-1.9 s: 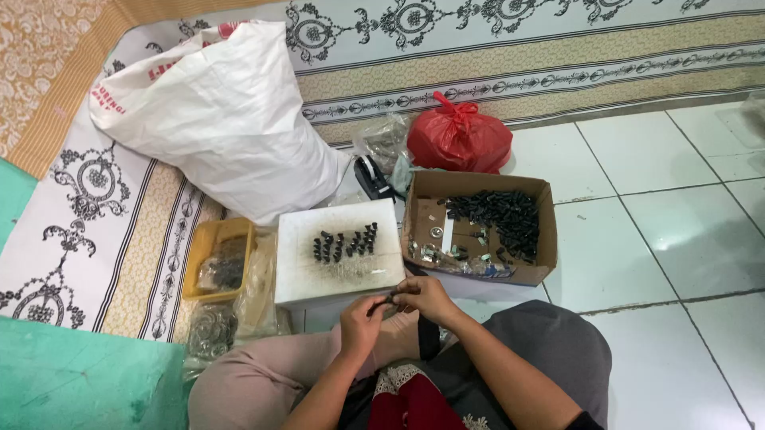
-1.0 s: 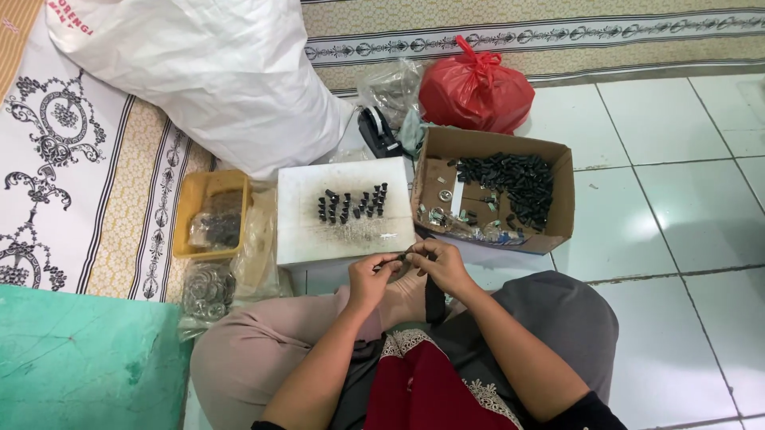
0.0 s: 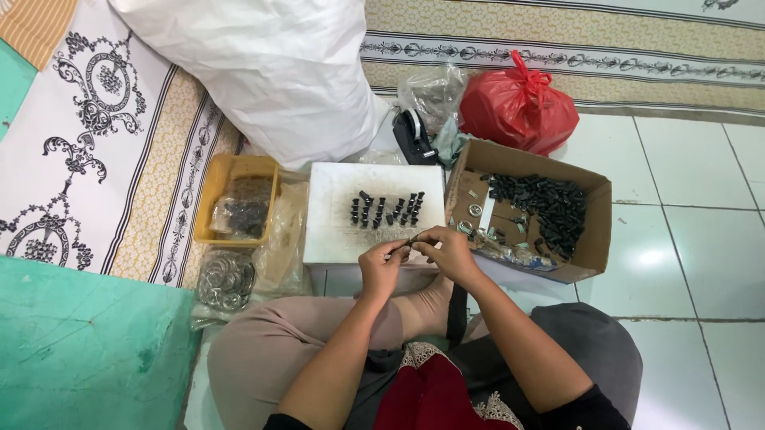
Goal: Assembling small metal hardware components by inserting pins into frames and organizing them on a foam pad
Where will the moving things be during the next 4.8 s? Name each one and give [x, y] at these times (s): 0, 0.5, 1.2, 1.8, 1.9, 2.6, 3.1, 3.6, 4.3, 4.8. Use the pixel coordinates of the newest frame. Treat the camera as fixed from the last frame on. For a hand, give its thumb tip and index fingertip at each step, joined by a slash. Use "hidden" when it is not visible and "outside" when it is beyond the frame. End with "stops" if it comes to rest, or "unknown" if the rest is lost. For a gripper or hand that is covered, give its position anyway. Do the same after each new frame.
small black hardware piece: [410, 241] [410, 187] [415, 191] stops
small black hardware piece: hidden hidden hidden hidden hidden [529, 213] [522, 204] [509, 203] [444, 255] [431, 257]
left hand: [407, 246]/[405, 239] [421, 247]/[413, 238] [417, 248]/[414, 239] [435, 261]/[436, 253] [440, 266]/[443, 259] [498, 218]/[503, 213] [506, 223]/[507, 216] [507, 211]/[505, 204] [443, 263]/[441, 255] [421, 266]/[420, 258]
right hand: [415, 242]/[416, 236] [414, 188]/[416, 183] [417, 187]/[418, 185] [539, 230]/[539, 226] [538, 240]/[538, 234] [531, 220]/[527, 215] [527, 216]/[523, 214] [506, 207]/[511, 199] [446, 257]/[445, 254] [437, 254]/[436, 252]

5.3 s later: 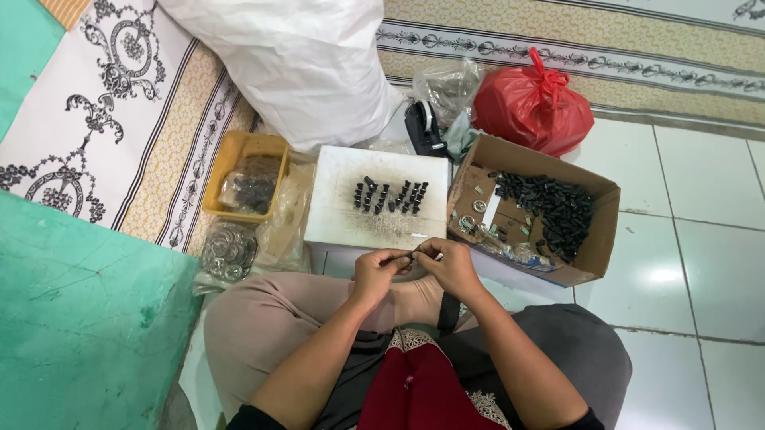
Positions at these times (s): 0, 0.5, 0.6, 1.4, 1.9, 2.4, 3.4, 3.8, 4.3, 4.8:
small black hardware piece: [411, 254] [406, 251] [407, 251] [400, 246] [363, 213] [345, 203] stops
small black hardware piece: hidden hidden hidden hidden hidden hidden hidden hidden [529, 231] [511, 217]
left hand: [409, 259]/[409, 251] [404, 256]/[402, 246] [405, 255]/[403, 246] [399, 250]/[396, 241] [359, 217]/[356, 208] [330, 207]/[323, 192] [341, 211]/[335, 196] [424, 255]/[431, 246] [503, 224]/[514, 218] [485, 230]/[487, 227]
right hand: [414, 254]/[418, 253] [408, 254]/[409, 249] [409, 253]/[413, 248] [401, 250]/[404, 246] [364, 213]/[366, 213] [348, 199]/[351, 198] [467, 192]/[469, 185] [545, 239]/[548, 233] [534, 237]/[531, 229] [518, 222]/[517, 224]

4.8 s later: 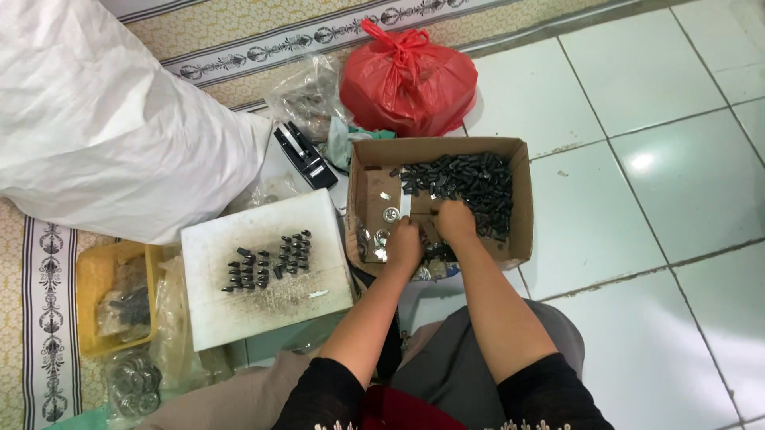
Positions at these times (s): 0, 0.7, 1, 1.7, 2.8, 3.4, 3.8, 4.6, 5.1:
small black hardware piece: [434, 213] [387, 239] [333, 307] [295, 351] [204, 309] [231, 285] stops
small clear plastic bag: hidden hidden hidden hidden hidden hidden hidden [176, 335] [195, 311]
left hand: [414, 237]/[415, 231] [372, 263]/[361, 248] [340, 317]/[325, 301] [299, 355]/[293, 347] [202, 323]/[189, 313] [216, 314]/[199, 296] [220, 311]/[203, 295] [180, 358]/[158, 340] [206, 333]/[194, 324]
right hand: [441, 217]/[443, 217] [389, 235]/[393, 230] [340, 303]/[345, 293] [305, 342]/[306, 338] [215, 303]/[218, 294] [238, 275]/[240, 274] [245, 275]/[242, 275] [217, 332]/[209, 329] [201, 330]/[200, 324]

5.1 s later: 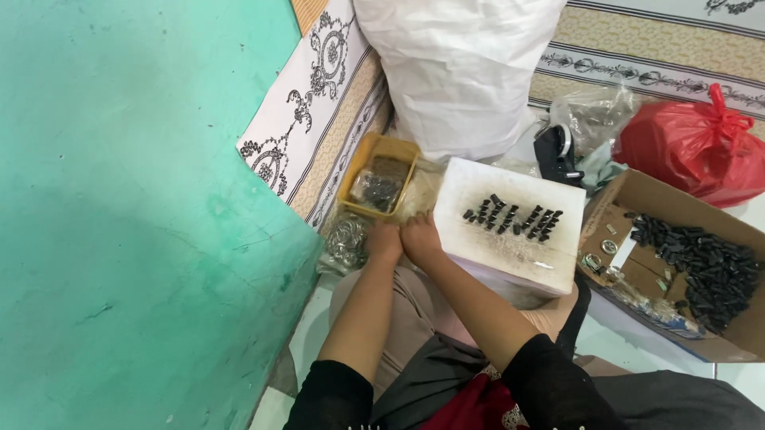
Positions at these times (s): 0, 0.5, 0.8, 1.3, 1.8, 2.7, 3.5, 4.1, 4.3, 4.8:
small clear plastic bag: [405, 217] [407, 231] [459, 256] [530, 294] [528, 307] [531, 308] [513, 298] [518, 270] [507, 270] [507, 259]
left hand: [397, 239]/[389, 227] [403, 210]/[390, 214] [455, 253]/[453, 222] [507, 289]/[507, 256] [527, 313]/[514, 293] [511, 308]/[510, 284] [497, 296]/[489, 278] [507, 270]/[511, 264] [494, 253]/[501, 257] [490, 247]/[496, 249]
right hand: [406, 233]/[406, 229] [417, 237]/[412, 235] [466, 291]/[467, 277] [578, 296]/[578, 289] [537, 301]/[543, 290] [545, 317]/[536, 280] [525, 306]/[524, 285] [527, 273]/[547, 251] [513, 270]/[508, 269] [505, 262]/[507, 248]

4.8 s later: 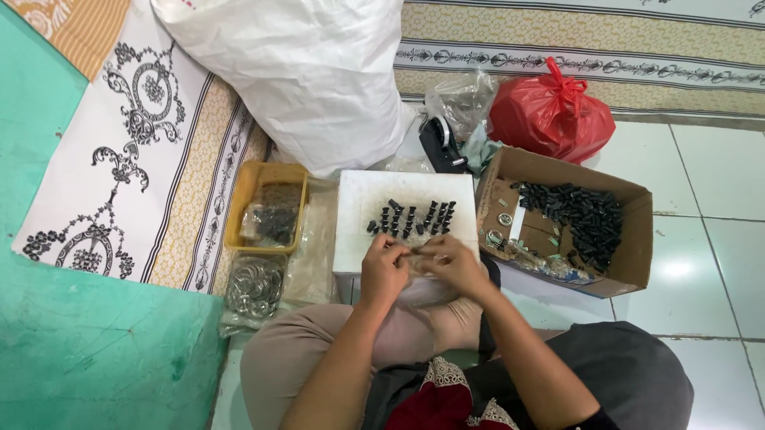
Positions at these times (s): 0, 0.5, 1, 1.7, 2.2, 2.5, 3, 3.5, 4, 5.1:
small clear plastic bag: [418, 263] [427, 256] [426, 253] [412, 249] stops
bunch of black hardware pieces: [441, 219] [439, 218] [442, 217] [417, 242] [417, 245] [416, 245] [414, 246] [411, 246] hidden hidden
bunch of black hardware pieces: [409, 221] [409, 221] [409, 221] [409, 221] [409, 221] [409, 221] [409, 221] [418, 218] [429, 222] [420, 235]
left hand: [400, 255]/[405, 255] [416, 253]/[414, 246] [416, 252]/[413, 244] [407, 246]/[408, 234] [405, 249]/[406, 237] [403, 248]/[407, 235] [402, 247]/[405, 234] [406, 241]/[403, 229] [405, 245]/[404, 226] [408, 242]/[406, 223]
right hand: [417, 265]/[416, 250] [434, 236]/[440, 196] [443, 223]/[440, 208] [424, 249]/[410, 240] [423, 257]/[411, 238] [418, 254]/[406, 228] [424, 225]/[428, 205] [425, 234]/[419, 205] [429, 226]/[426, 216] [419, 241]/[412, 228]

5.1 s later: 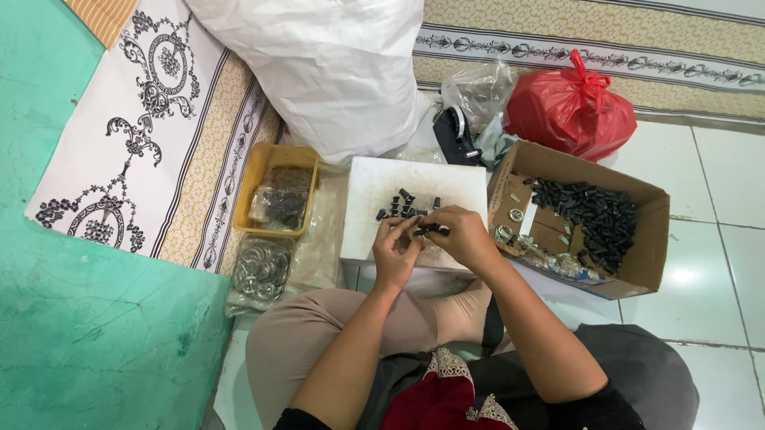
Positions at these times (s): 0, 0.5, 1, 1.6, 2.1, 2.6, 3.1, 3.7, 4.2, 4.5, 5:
small clear plastic bag: [421, 239] [417, 240] [415, 232] [416, 231] [414, 234] [381, 233] [379, 223] [386, 234] stops
bunch of black hardware pieces: [403, 203] [403, 203] [403, 203] [403, 203] [403, 203] [403, 203] [389, 200] [399, 212] [409, 206] [410, 201] [385, 200]
left hand: [417, 235]/[416, 215] [414, 234]/[411, 216] [398, 219]/[394, 210] [405, 236]/[414, 203] [416, 239]/[417, 203] [367, 227]/[360, 218] [365, 220]/[359, 213] [373, 227]/[372, 218] [378, 216]/[369, 212] [379, 217]/[370, 211] [383, 213]/[379, 212]
right hand: [428, 234]/[422, 220] [421, 230]/[421, 213] [426, 231]/[431, 215] [414, 225]/[415, 217] [409, 224]/[411, 215] [385, 211]/[388, 196] [394, 226]/[387, 194] [408, 223]/[402, 206] [413, 215]/[411, 202] [414, 214]/[411, 199] [383, 211]/[389, 193]

